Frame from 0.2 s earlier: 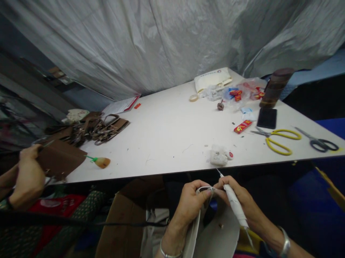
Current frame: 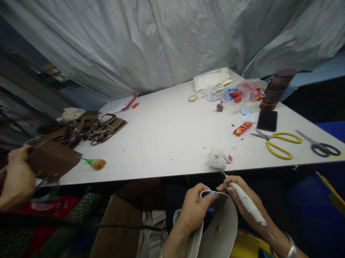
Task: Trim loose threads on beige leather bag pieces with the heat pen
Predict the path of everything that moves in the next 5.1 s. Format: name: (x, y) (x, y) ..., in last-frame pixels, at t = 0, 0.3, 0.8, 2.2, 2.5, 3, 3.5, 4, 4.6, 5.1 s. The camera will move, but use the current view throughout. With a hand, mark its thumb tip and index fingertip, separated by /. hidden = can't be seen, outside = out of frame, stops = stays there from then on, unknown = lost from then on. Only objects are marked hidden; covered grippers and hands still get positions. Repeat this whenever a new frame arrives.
white heat pen: (247, 203) (257, 178) (246, 172) (239, 177) (235, 177) (259, 174) (250, 165) (241, 168) (249, 170) (227, 176)
beige leather bag: (215, 229) (215, 218) (215, 214) (214, 225) (217, 222) (206, 217) (201, 215) (208, 220) (206, 224) (203, 225)
left hand: (213, 197)/(212, 198) (212, 191)/(212, 194) (212, 191)/(212, 192) (218, 194)/(216, 196) (218, 196)/(216, 197) (201, 185)/(198, 186) (198, 181)/(195, 184) (206, 187)/(204, 188) (205, 188)/(201, 188) (202, 189)/(200, 190)
right hand: (227, 185)/(224, 184) (234, 167)/(234, 166) (226, 165)/(227, 163) (221, 178)/(224, 186) (220, 178)/(224, 188) (238, 168)/(236, 173) (232, 159)/(232, 161) (225, 164)/(225, 163) (226, 166)/(226, 167) (210, 177)/(212, 182)

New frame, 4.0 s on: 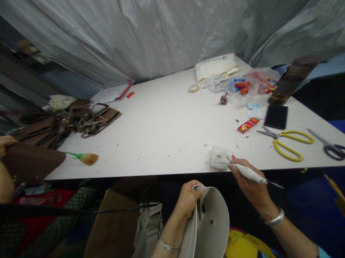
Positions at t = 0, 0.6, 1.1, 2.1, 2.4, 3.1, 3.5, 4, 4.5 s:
white heat pen: (249, 173) (259, 177) (231, 180) (235, 213) (228, 201) (223, 201) (223, 206) (224, 221) (280, 246)
beige leather bag: (208, 226) (205, 232) (203, 234) (200, 238) (201, 239) (202, 244) (202, 253) outside outside
left hand: (207, 190)/(203, 190) (205, 192)/(201, 190) (202, 194)/(200, 193) (199, 193)/(196, 191) (201, 193)/(198, 192) (202, 200)/(199, 197) (203, 206)/(200, 200) (203, 214)/(204, 208) (122, 212)/(125, 208)
right hand: (230, 166)/(229, 165) (231, 170)/(230, 170) (212, 181)/(213, 185) (211, 203)/(210, 204) (212, 191)/(207, 187) (204, 199)/(205, 196) (205, 203)/(206, 201) (204, 213)/(204, 212) (238, 216)/(230, 207)

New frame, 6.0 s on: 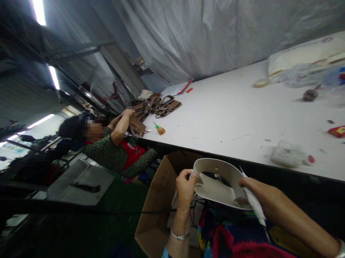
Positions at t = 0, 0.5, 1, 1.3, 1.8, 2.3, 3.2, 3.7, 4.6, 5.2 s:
white heat pen: hidden hidden (258, 195) (258, 194) (253, 192) (252, 189) (274, 190) (275, 183) outside (339, 169)
beige leather bag: (220, 184) (221, 183) (223, 185) (225, 196) (223, 189) (222, 189) (225, 206) (234, 208) (249, 204) (258, 202)
left hand: (195, 173)/(195, 173) (198, 176)/(195, 174) (203, 186)/(199, 179) (205, 186)/(203, 182) (207, 174)/(204, 177) (205, 174)/(203, 177) (243, 183)/(252, 175) (258, 179)/(256, 177) unknown

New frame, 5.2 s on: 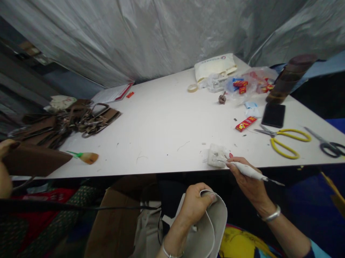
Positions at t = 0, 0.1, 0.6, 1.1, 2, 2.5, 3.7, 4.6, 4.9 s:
white heat pen: (248, 171) (245, 171) (257, 175) (250, 188) (234, 182) (254, 176) (228, 185) (228, 210) (230, 218)
beige leather bag: (206, 229) (206, 229) (203, 238) (203, 243) (206, 235) (200, 227) (193, 241) (193, 249) (196, 249)
left hand: (214, 198)/(214, 197) (214, 197)/(214, 197) (215, 200)/(214, 198) (217, 203)/(216, 201) (219, 210)/(218, 207) (201, 195)/(203, 194) (198, 198)/(197, 198) stops
right hand: (228, 164)/(228, 163) (227, 165)/(227, 163) (232, 165)/(231, 165) (227, 187)/(227, 192) (218, 182)/(223, 194) (231, 165)/(231, 165) (207, 187)/(209, 191) (204, 205)/(204, 207) (207, 205)/(201, 198)

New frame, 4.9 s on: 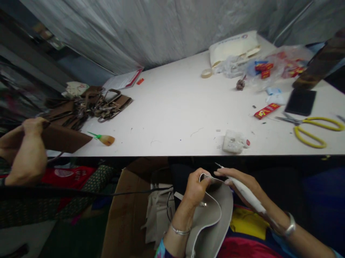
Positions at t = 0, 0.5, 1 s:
white heat pen: (247, 194) (232, 195) (234, 195)
beige leather bag: (210, 219) (210, 227) (213, 231)
left hand: (210, 179)/(210, 180) (211, 184)/(210, 184) (214, 186)/(212, 186)
right hand: (224, 183)/(217, 177) (215, 184)/(216, 183) (220, 185)/(220, 184)

